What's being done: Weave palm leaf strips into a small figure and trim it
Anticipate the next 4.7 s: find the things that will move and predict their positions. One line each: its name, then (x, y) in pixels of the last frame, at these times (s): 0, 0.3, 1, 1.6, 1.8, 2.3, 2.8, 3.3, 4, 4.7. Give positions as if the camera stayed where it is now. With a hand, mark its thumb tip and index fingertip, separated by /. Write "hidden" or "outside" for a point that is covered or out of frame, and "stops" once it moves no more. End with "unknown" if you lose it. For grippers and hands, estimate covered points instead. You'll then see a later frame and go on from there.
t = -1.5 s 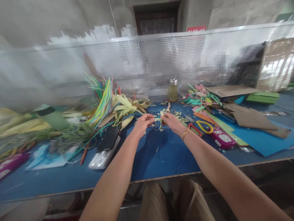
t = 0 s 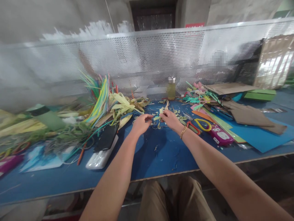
small woven palm leaf figure: (160, 117) (158, 119) (158, 121) (158, 119) (158, 119) (158, 118) (159, 117) (160, 116) (155, 116) (154, 117)
left hand: (152, 122)/(154, 118) (157, 121)/(158, 119) (160, 123)/(156, 121) (157, 121)/(157, 118) (155, 120)/(155, 119) (157, 118)/(155, 118) (157, 118)/(153, 118) (156, 117)/(153, 118) (158, 122)/(156, 116) (158, 121)/(155, 118)
right hand: (160, 115)/(163, 118) (157, 117)/(161, 120) (157, 114)/(159, 119) (159, 112)/(158, 116) (159, 112)/(158, 115) (157, 120)/(157, 120) (158, 121)/(159, 119) (158, 121)/(159, 119) (156, 119)/(158, 117) (158, 118)/(158, 120)

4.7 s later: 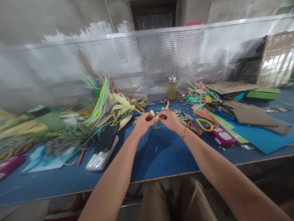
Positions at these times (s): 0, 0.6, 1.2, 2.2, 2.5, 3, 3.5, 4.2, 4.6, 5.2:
small woven palm leaf figure: (154, 117) (152, 118) (154, 120) (155, 119) (155, 120) (156, 121) (157, 120) (158, 122) (153, 119) (156, 118)
left hand: (159, 121)/(155, 118) (156, 121)/(154, 120) (159, 119)/(159, 121) (158, 119)/(156, 119) (158, 120)/(156, 120) (158, 121)/(156, 121) (160, 120)/(157, 119) (159, 122)/(156, 125) (157, 117)/(153, 119) (159, 119)/(156, 118)
right hand: (158, 119)/(158, 120) (158, 119)/(159, 121) (157, 116)/(158, 117) (160, 111)/(162, 113) (156, 118)/(156, 113) (157, 117)/(157, 118) (158, 115)/(160, 115) (157, 118)/(158, 119) (156, 115)/(156, 108) (159, 116)/(158, 117)

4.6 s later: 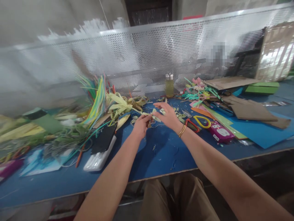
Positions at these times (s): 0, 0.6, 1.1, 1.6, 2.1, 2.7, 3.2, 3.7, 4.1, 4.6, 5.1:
small woven palm leaf figure: (150, 118) (152, 117) (154, 118) (154, 120) (156, 121) (153, 119) (151, 118) (149, 118) (153, 120) (156, 118) (157, 116)
left hand: (153, 116)/(150, 118) (155, 118)/(153, 117) (157, 120)/(155, 118) (156, 119)/(152, 122) (159, 121)/(155, 121) (154, 119)/(150, 120) (153, 119)/(148, 119) (151, 118)/(147, 118) (156, 121)/(153, 122) stops
right hand: (153, 114)/(153, 107) (156, 115)/(155, 115) (156, 115)/(158, 115) (156, 117)/(156, 110) (155, 118)/(156, 108) (155, 112)/(156, 110) (154, 117)/(155, 119) (156, 113)/(158, 114) (152, 119)/(155, 119) (154, 114)/(159, 118) (156, 114)/(161, 116)

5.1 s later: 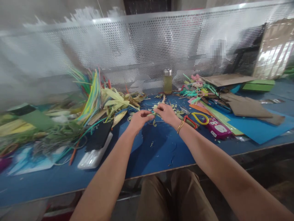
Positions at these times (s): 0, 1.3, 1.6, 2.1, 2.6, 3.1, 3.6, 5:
small woven palm leaf figure: (155, 113) (154, 113) (155, 113) (154, 114) (151, 113) (150, 114) (153, 114) (144, 114)
left hand: (155, 116)/(152, 114) (153, 114)/(149, 115) (152, 115)/(150, 115) (152, 116)/(150, 116) (149, 114)/(148, 112) (153, 115)/(150, 115) (155, 118)/(153, 116) (146, 113)/(142, 113)
right hand: (154, 110)/(159, 113) (152, 117)/(153, 115) (152, 117)/(154, 115) (152, 118)/(153, 115) (152, 114)/(155, 111) (152, 115)/(152, 112) (153, 112)/(156, 114) (151, 112)/(152, 115)

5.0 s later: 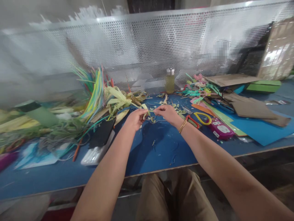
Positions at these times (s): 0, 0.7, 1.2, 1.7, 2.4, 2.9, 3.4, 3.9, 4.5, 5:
left hand: (149, 112)/(144, 112) (148, 112)/(143, 111) (145, 109)/(140, 109) (144, 108)/(139, 109) (149, 111)/(144, 112) (150, 111)/(145, 112) (151, 111)/(147, 113) (151, 111)/(146, 112) (142, 107)/(137, 109) (151, 112)/(146, 113)
right hand: (154, 111)/(154, 114) (154, 108)/(154, 111) (149, 119)/(151, 118) (153, 116)/(151, 115) (150, 119)/(150, 118) (151, 121)/(150, 120) (151, 121)/(153, 120) (150, 121)/(154, 119) (152, 124)/(151, 121) (150, 121)/(151, 123)

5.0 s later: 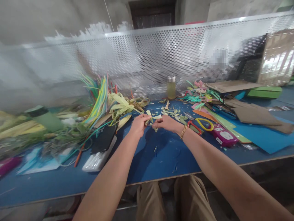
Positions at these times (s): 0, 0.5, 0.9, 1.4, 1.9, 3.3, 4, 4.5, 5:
small woven palm leaf figure: (151, 120) (156, 119) (157, 120) (153, 119) (152, 119) (158, 120) (158, 120) (156, 119) (155, 119)
left hand: (153, 117)/(149, 119) (159, 119)/(154, 121) (159, 121)/(156, 120) (158, 121)/(153, 121) (156, 121)/(152, 122) (157, 122)/(153, 121) (155, 123)/(152, 122) (157, 125)/(156, 118) (159, 123)/(155, 121)
right hand: (153, 126)/(154, 129) (158, 113)/(159, 117) (157, 115)/(158, 118) (157, 121)/(158, 123) (158, 121)/(159, 123) (158, 124)/(159, 121) (156, 125)/(159, 123) (156, 123)/(158, 118) (156, 122)/(158, 116)

